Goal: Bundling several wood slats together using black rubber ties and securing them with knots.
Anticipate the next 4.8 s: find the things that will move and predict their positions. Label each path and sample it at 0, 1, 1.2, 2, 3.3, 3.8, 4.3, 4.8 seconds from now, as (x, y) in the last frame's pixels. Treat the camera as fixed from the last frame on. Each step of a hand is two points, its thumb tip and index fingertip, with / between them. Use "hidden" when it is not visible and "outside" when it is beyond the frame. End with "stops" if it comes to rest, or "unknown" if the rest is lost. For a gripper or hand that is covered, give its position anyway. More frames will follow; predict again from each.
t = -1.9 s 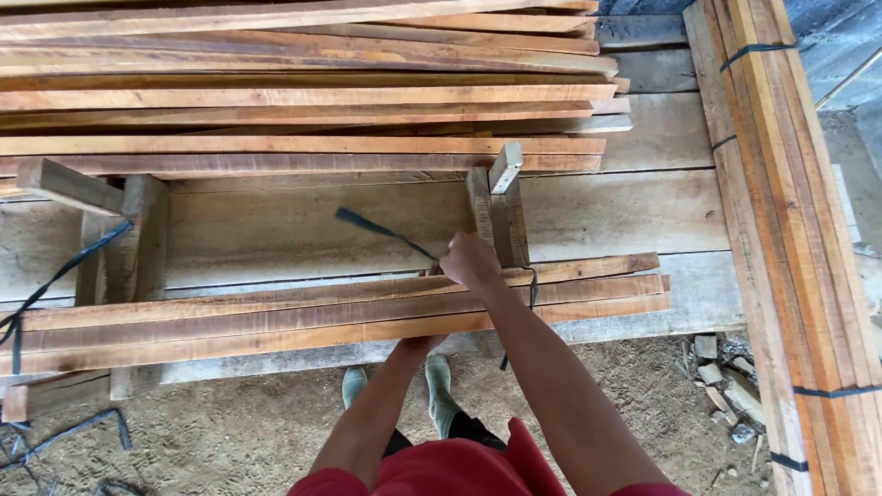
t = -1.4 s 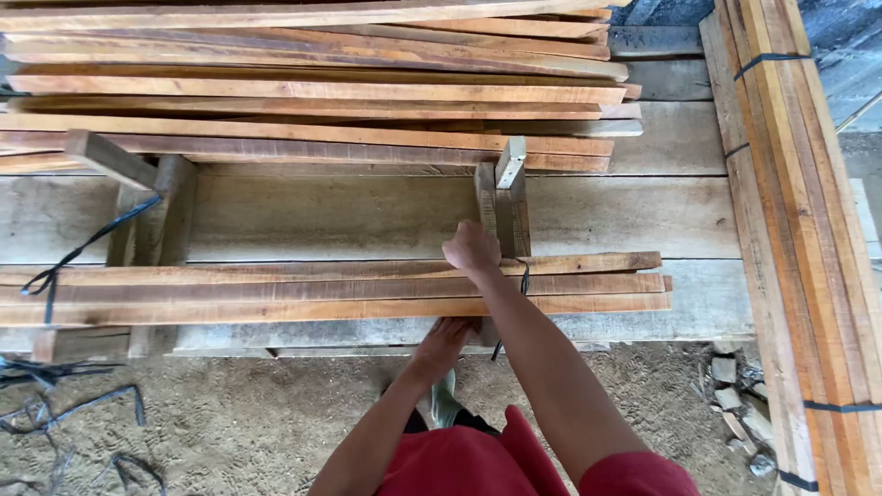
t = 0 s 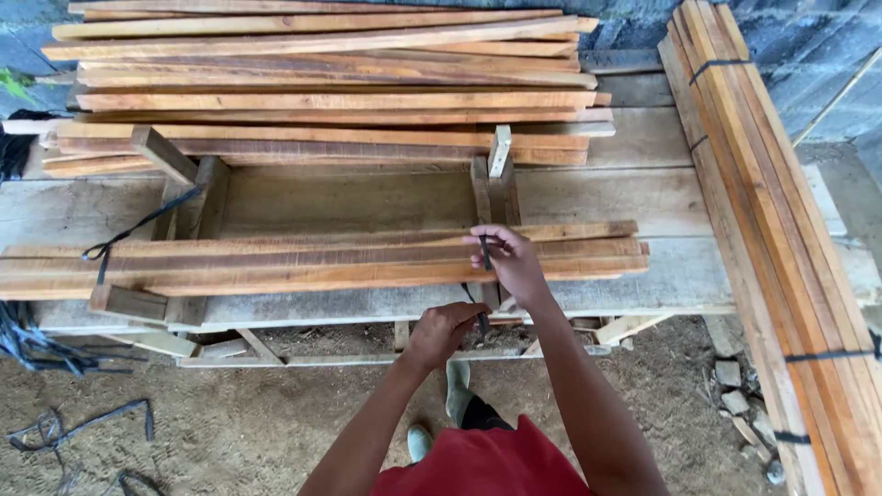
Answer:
black rubber tie: (485, 262) (467, 221) (470, 207) (467, 218) (466, 226) (467, 233) (472, 256) (475, 263)
left hand: (473, 313)/(486, 301) (464, 216)/(465, 217) (467, 214)/(464, 215) (467, 225)/(469, 227) (408, 211)/(413, 221) (443, 212)/(454, 223) (460, 243)/(468, 270) (466, 272)/(477, 281)
right hand: (487, 245)/(473, 230) (472, 200)/(467, 194) (476, 199)/(474, 189) (471, 202)/(476, 214) (505, 214)/(503, 210) (471, 183)/(471, 191) (474, 191)/(473, 204) (453, 206)/(459, 226)

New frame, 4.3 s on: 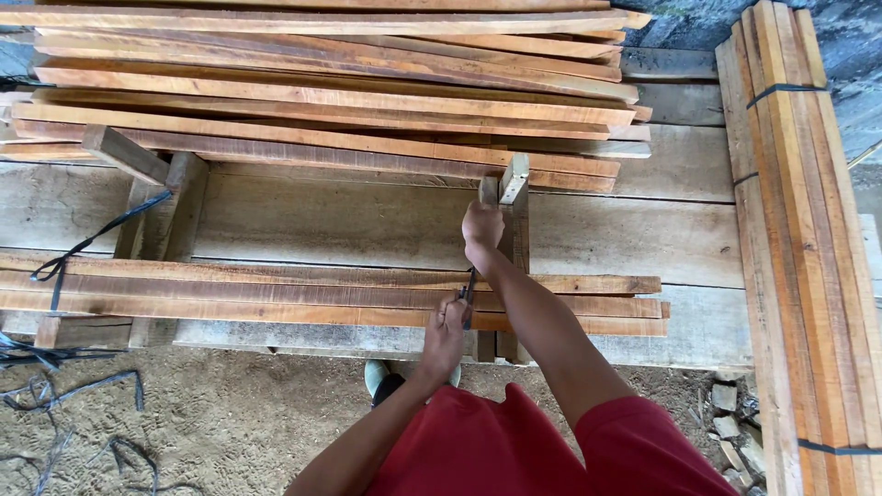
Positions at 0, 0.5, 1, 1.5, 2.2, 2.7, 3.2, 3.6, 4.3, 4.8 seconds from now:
black rubber tie: (469, 289) (472, 294) (475, 300) (472, 301) (466, 286) (461, 273) (457, 276) stops
left hand: (454, 296)/(462, 325) (460, 318)/(472, 328) (462, 317)/(475, 321) (454, 303)/(463, 319) (451, 305)/(462, 292) (444, 261)/(457, 273) (449, 273)/(458, 285) (456, 271)/(467, 281) (451, 275)/(462, 279) (448, 271)/(459, 280)
right hand: (475, 205)/(474, 217) (452, 220)/(458, 243) (447, 227)/(456, 245) (447, 225)/(457, 242) (467, 231)/(460, 243) (477, 223)/(481, 236) (435, 234)/(441, 244) (431, 245)/(441, 250) (425, 254)/(435, 257) (444, 237)/(448, 246)

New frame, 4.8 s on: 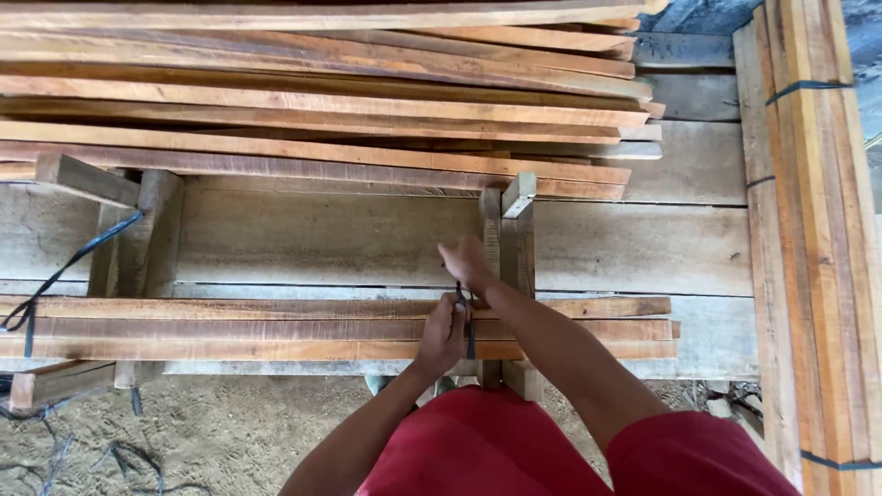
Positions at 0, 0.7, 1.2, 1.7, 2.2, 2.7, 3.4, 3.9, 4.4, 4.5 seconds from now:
black rubber tie: (464, 302) (479, 343) (479, 341) (485, 333) (484, 347) (478, 323) (479, 331) (469, 341) stops
left hand: (455, 302)/(467, 311) (449, 277)/(465, 292) (468, 305)/(464, 306) (478, 298)/(470, 298) (483, 309)/(469, 302) (477, 302)/(473, 304) (476, 316)/(474, 302) (468, 310)/(444, 309) (466, 307)/(448, 307) (466, 311)/(454, 309)
right hand: (451, 250)/(455, 259) (489, 325)/(477, 319) (482, 330)/(477, 330) (502, 308)/(500, 331) (468, 293)/(457, 299) (487, 321)/(481, 301) (482, 312)/(478, 306) (474, 308)/(470, 305) (467, 305)/(472, 316) (469, 301)/(472, 315)

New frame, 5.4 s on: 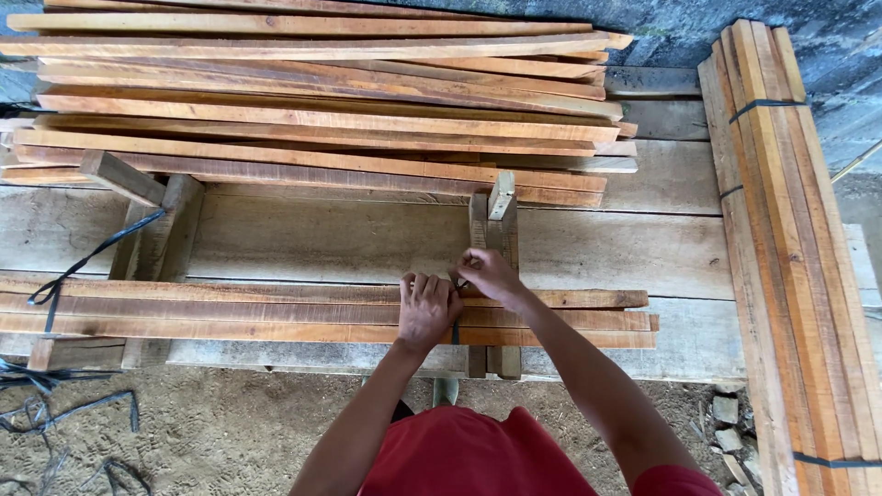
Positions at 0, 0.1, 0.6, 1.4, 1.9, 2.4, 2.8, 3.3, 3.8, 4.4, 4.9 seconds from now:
bundle of wood slats: (283, 313) (283, 313) (283, 313) (272, 319) (260, 319) (233, 317) (218, 313) (237, 310) (233, 301) (245, 283) (253, 282)
left hand: (453, 290)/(445, 292) (452, 293)/(445, 299) (456, 295)/(454, 307) (387, 284)/(380, 281) (328, 292)/(317, 287) (162, 298)/(159, 281) (176, 345)/(161, 278) (186, 342)/(176, 277) (176, 326)/(184, 268) (186, 280)/(182, 267) (212, 270)/(196, 259)
right hand: (452, 268)/(456, 275) (443, 264)/(454, 270) (448, 252)/(444, 249) (405, 267)/(419, 274) (380, 289)/(395, 288) (392, 301)/(407, 266) (369, 330)/(387, 271) (377, 331)/(388, 270) (375, 316)/(389, 259) (389, 269)/(409, 251) (367, 269)/(399, 262)

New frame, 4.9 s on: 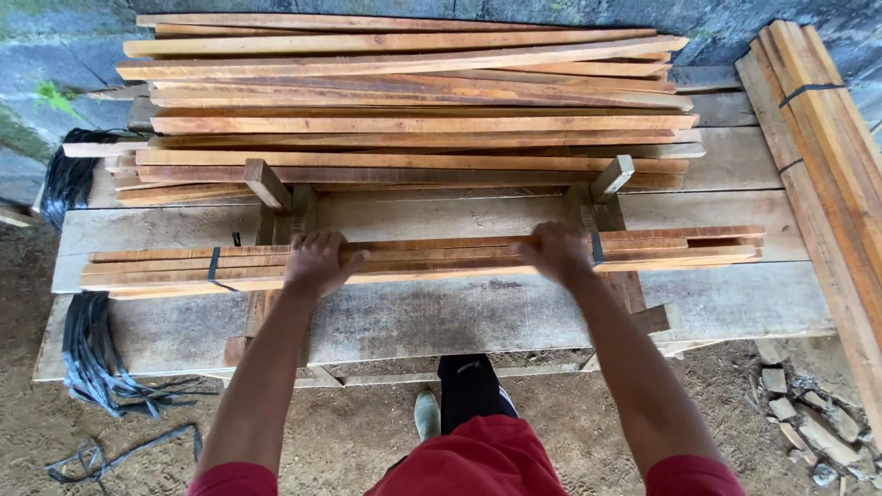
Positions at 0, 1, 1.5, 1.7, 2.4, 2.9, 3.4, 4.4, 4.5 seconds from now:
bundle of wood slats: (425, 259) (427, 256) (430, 256) (428, 256) (431, 257) (412, 250) stops
left hand: (367, 254)/(345, 247) (346, 278)/(335, 243) (347, 280)/(334, 246) (347, 281)/(333, 245) (352, 283)/(334, 245) (373, 273)/(367, 239) (575, 274)/(576, 215) (573, 265)/(581, 225) (574, 265)/(581, 225)
right hand: (513, 248)/(535, 242) (541, 268)/(553, 234) (544, 270)/(555, 235) (543, 269)/(554, 234) (540, 269)/(552, 235) (550, 265)/(542, 229) (642, 263)/(642, 216) (628, 264)/(642, 224) (629, 265)/(642, 224)

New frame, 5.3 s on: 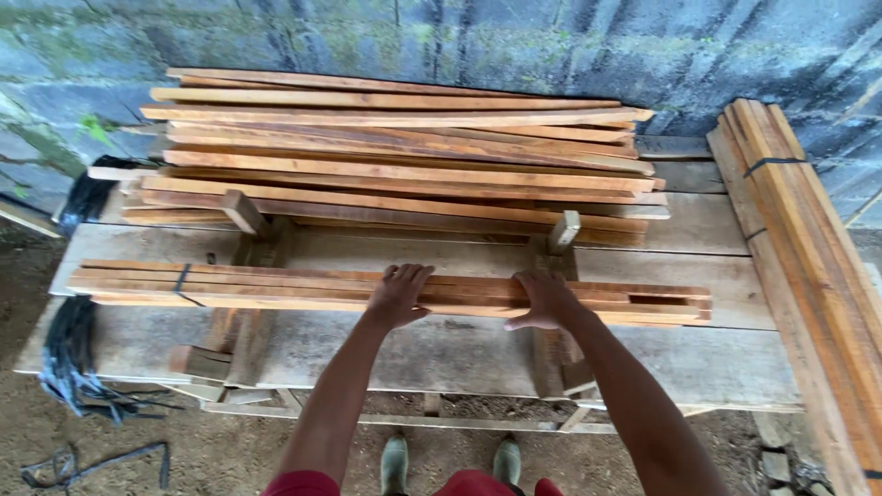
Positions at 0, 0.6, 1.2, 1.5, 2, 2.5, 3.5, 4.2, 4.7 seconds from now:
bundle of wood slats: (386, 293) (375, 305) (366, 306) (364, 299) (387, 299) (386, 299) (380, 290) (377, 300) (374, 284)
left hand: (424, 312)/(431, 269) (326, 318)/(302, 287) (319, 318)/(299, 283) (323, 315)/(301, 278) (286, 316)/(290, 277) (175, 308)/(159, 272) (183, 308)/(185, 268) (364, 318)/(358, 273) (355, 280)/(353, 253)
right hand: (505, 327)/(515, 278) (427, 332)/(449, 301) (424, 333)/(446, 303) (424, 328)/(446, 297) (334, 321)/(364, 288) (267, 313)/(298, 282) (256, 307)/(278, 270) (440, 322)/(463, 281) (445, 293)/(466, 259)

